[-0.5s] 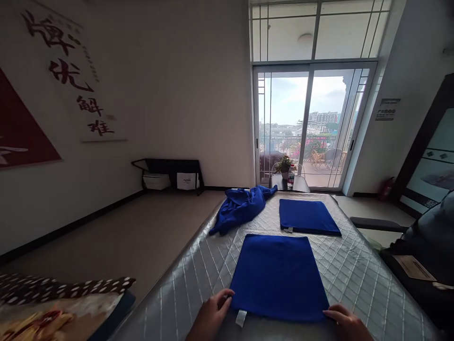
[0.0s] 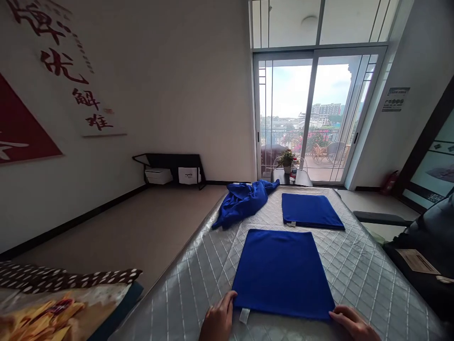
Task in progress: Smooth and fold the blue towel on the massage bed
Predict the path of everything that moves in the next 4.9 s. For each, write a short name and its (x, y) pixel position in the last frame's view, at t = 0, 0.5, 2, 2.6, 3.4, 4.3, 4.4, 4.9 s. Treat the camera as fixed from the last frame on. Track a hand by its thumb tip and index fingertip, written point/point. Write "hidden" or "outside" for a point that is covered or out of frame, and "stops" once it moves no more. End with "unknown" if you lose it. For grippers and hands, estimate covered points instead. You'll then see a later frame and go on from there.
left hand: (229, 300)/(240, 294) (234, 299)/(242, 292) (257, 284)/(245, 267) (282, 263)/(273, 247) (252, 263)/(245, 249) (290, 243)/(286, 233) (274, 240)/(269, 231) (256, 238)/(248, 230)

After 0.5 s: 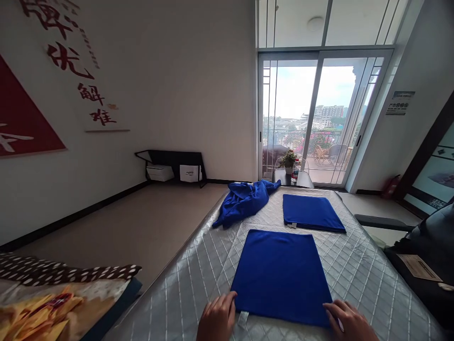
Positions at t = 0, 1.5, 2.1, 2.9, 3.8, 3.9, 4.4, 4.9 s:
left hand: (234, 299)/(241, 293) (257, 285)/(245, 267) (282, 264)/(273, 248) (252, 263)/(246, 249) (291, 245)/(287, 234) (275, 240)/(270, 231) (257, 238)/(249, 229) (303, 245)/(298, 234)

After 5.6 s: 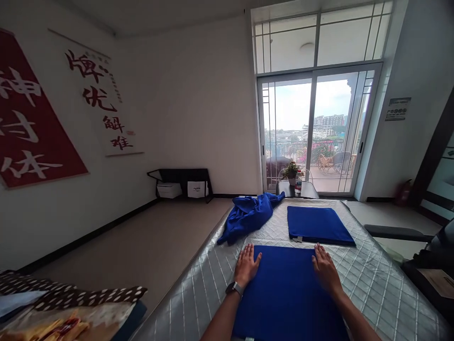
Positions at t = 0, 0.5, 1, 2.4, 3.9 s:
left hand: (260, 254)/(254, 245) (260, 254)/(253, 245) (259, 255)/(254, 245) (290, 259)/(284, 247) (315, 264)/(310, 253)

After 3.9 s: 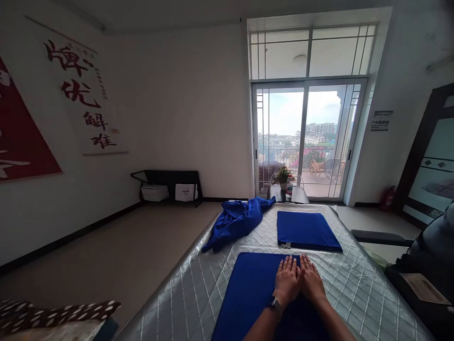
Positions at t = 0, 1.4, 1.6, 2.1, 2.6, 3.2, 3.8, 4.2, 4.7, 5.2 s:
left hand: (302, 272)/(297, 260) (267, 263)/(260, 252) (299, 276)/(294, 262) (260, 280)/(254, 265) (247, 280)/(239, 266) (238, 274)/(233, 265) (232, 276)/(235, 266) stops
right hand: (301, 272)/(300, 258) (297, 278)/(301, 264) (301, 281)/(300, 266) (298, 278)/(301, 265) (301, 284)/(303, 270) (304, 294)/(306, 278) (304, 294)/(306, 278) (305, 293)/(306, 278) (307, 291)/(306, 277) (299, 271)/(300, 260)

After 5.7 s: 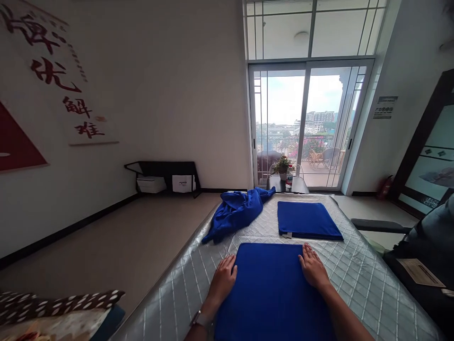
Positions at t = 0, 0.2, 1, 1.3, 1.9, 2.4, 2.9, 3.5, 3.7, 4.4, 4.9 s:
left hand: (236, 266)/(238, 256) (237, 267)/(239, 257) (308, 258)/(304, 248) (286, 257)/(281, 245) (257, 252)/(251, 241) (257, 252)/(251, 241) (307, 261)/(305, 250) (267, 260)/(263, 247) (259, 260)/(254, 247) (260, 259)/(252, 247) (284, 274)/(280, 258)
right hand: (300, 257)/(303, 246) (301, 257)/(304, 246) (306, 261)/(304, 247) (302, 258)/(305, 246) (302, 258)/(305, 246) (301, 264)/(303, 251) (303, 268)/(302, 252) unknown

